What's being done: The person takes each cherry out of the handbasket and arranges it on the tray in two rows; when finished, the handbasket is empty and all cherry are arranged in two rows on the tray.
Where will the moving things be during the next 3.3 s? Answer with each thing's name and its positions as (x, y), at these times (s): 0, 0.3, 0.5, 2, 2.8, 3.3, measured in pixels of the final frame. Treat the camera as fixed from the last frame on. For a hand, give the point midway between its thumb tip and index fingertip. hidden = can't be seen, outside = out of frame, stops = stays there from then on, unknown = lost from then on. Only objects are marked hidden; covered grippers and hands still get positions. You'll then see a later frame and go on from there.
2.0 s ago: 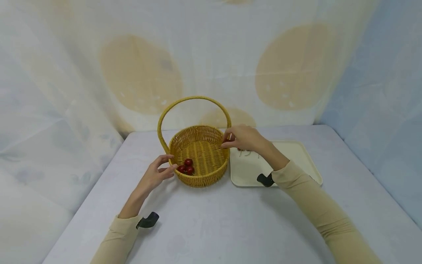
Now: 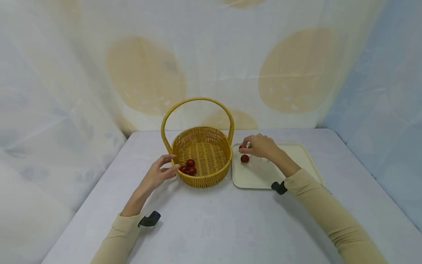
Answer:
red cherry: (192, 171) (192, 171) (192, 171) (192, 171) (192, 172) (197, 157)
right hand: (242, 151) (236, 148) (231, 148) (192, 171) (193, 172) (195, 165)

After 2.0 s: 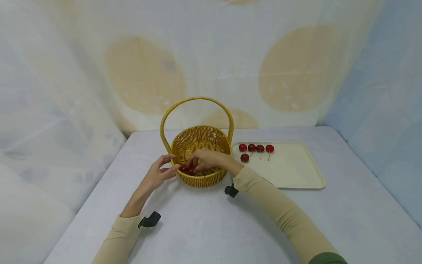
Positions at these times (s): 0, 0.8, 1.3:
red cherry: (191, 172) (192, 171) (197, 157)

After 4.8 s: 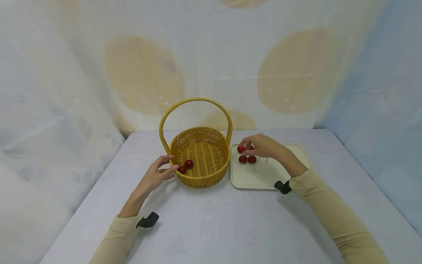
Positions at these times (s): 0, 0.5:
right hand: (242, 152) (224, 152)

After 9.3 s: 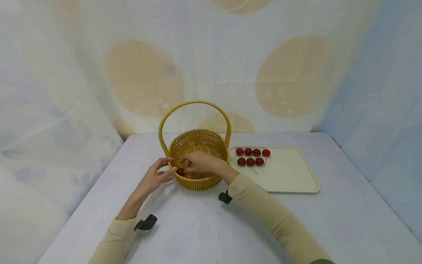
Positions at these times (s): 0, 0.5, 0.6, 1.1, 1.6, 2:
red cherry: (180, 172) (180, 172) (180, 172) (181, 170) (182, 167) (192, 158)
right hand: (184, 168) (179, 172) (179, 172) (181, 172) (182, 168) (191, 159)

